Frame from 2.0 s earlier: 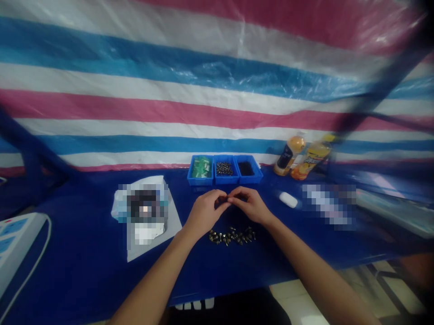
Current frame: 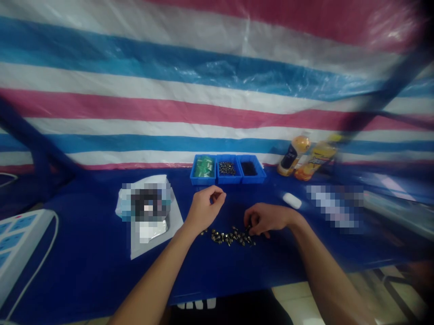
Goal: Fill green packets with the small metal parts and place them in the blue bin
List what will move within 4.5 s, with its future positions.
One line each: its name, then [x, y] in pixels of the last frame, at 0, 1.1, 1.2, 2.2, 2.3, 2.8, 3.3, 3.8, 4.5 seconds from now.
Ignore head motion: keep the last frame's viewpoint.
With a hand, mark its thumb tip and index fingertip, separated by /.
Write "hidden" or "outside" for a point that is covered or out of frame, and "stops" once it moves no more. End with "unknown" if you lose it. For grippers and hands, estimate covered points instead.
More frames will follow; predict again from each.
small metal part: [248, 229] [238, 201] [239, 201] hidden hidden hidden hidden hidden hidden
small metal part: hidden hidden hidden hidden hidden [239, 204] [241, 183] hidden hidden
right hand: [252, 234]/[248, 229] [243, 204]/[240, 203] [242, 202]/[241, 202] [249, 229]/[246, 219] [249, 227]/[246, 220] [242, 206]/[240, 207] [244, 189]/[244, 192] [237, 229]/[232, 222] [237, 214]/[233, 214]

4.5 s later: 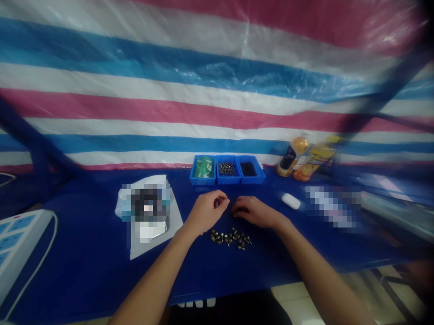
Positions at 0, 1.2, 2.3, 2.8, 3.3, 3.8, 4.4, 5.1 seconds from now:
small metal part: [233, 214] [234, 198] hidden hidden hidden hidden hidden hidden
small metal part: hidden hidden [232, 210] [234, 206] [232, 200] hidden hidden hidden
left hand: [228, 200]/[229, 201] [231, 199]/[230, 206] [228, 199]/[228, 201] [233, 204]/[234, 209] [231, 199]/[231, 204] [226, 196]/[227, 200] stops
right hand: [237, 214]/[233, 215] [236, 198]/[238, 206] [234, 211]/[233, 211] [233, 208]/[236, 206] [234, 202]/[233, 204] [239, 216]/[237, 209] [244, 236]/[241, 229] [239, 212]/[233, 206]

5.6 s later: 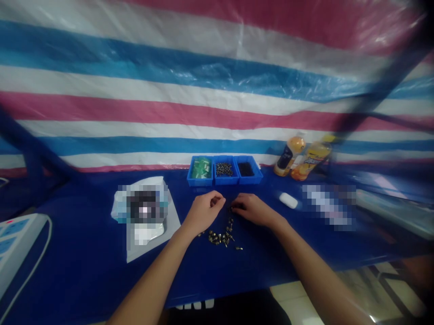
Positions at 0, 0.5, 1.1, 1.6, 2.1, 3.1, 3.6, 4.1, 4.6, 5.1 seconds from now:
left hand: [224, 200]/[225, 201] [226, 210]/[227, 207] [225, 212]/[224, 212] [226, 212]/[226, 208] [227, 211]/[227, 208] [226, 210]/[227, 206] [226, 210]/[227, 207] [225, 211]/[227, 211] [226, 209]/[226, 210] [228, 200]/[228, 207]
right hand: [234, 210]/[231, 209] [233, 210]/[230, 210] [231, 211]/[228, 210] [232, 206]/[228, 206] [237, 196]/[232, 193] [240, 195]/[246, 203] [233, 209]/[230, 202] [236, 205]/[232, 204] [233, 203]/[231, 199] [231, 203]/[227, 201]

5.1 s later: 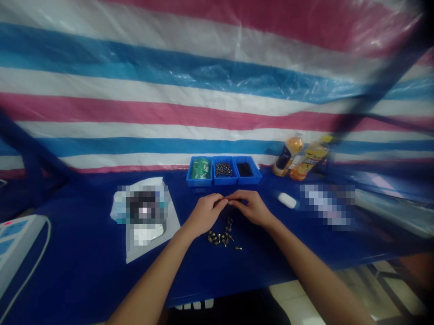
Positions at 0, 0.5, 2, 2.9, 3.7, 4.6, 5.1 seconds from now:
small metal part: [227, 200] [235, 188] hidden hidden hidden hidden hidden
small metal part: hidden hidden hidden hidden [229, 208] [228, 202] [236, 186]
right hand: [231, 203]/[226, 201] [235, 191]/[234, 184] [237, 199]/[231, 198] [234, 205]/[231, 201] [234, 211]/[228, 210] [230, 205]/[227, 203] [236, 192]/[236, 191]

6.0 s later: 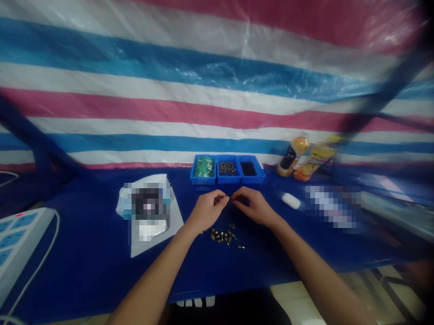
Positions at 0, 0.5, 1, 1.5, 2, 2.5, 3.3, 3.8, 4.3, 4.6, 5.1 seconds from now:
small metal part: hidden hidden hidden hidden [231, 216] [233, 198] [230, 197] [230, 196] [234, 190] hidden hidden
right hand: [236, 203]/[232, 202] [233, 203]/[228, 197] [236, 197]/[234, 200] [235, 208]/[232, 200] [234, 219]/[228, 215] [237, 200]/[234, 198] [234, 200]/[232, 199] [234, 199]/[231, 197] [236, 194]/[236, 194] [233, 217]/[229, 209] [231, 222]/[229, 214]

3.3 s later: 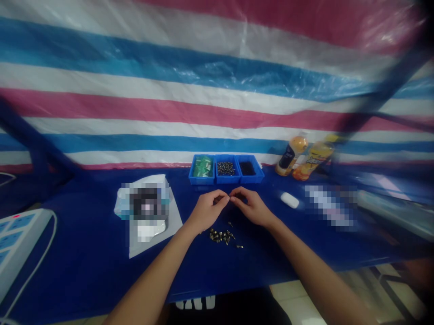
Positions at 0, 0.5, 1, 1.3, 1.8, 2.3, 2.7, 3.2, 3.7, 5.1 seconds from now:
left hand: [228, 197]/[230, 201] [228, 196]/[230, 202] [223, 190]/[225, 198] [223, 192]/[224, 196] [223, 193]/[224, 197] [230, 200]/[232, 205] [229, 197]/[229, 202] [225, 192]/[227, 198] [222, 192]/[224, 195] [230, 198]/[231, 203]
right hand: [232, 199]/[231, 199] [233, 199]/[229, 196] [234, 194]/[235, 194] [232, 216]/[228, 209] [230, 221]/[228, 214] [231, 205]/[232, 202] [231, 203]/[227, 199] [235, 195]/[237, 203] [231, 224]/[226, 214] [231, 202]/[232, 200]

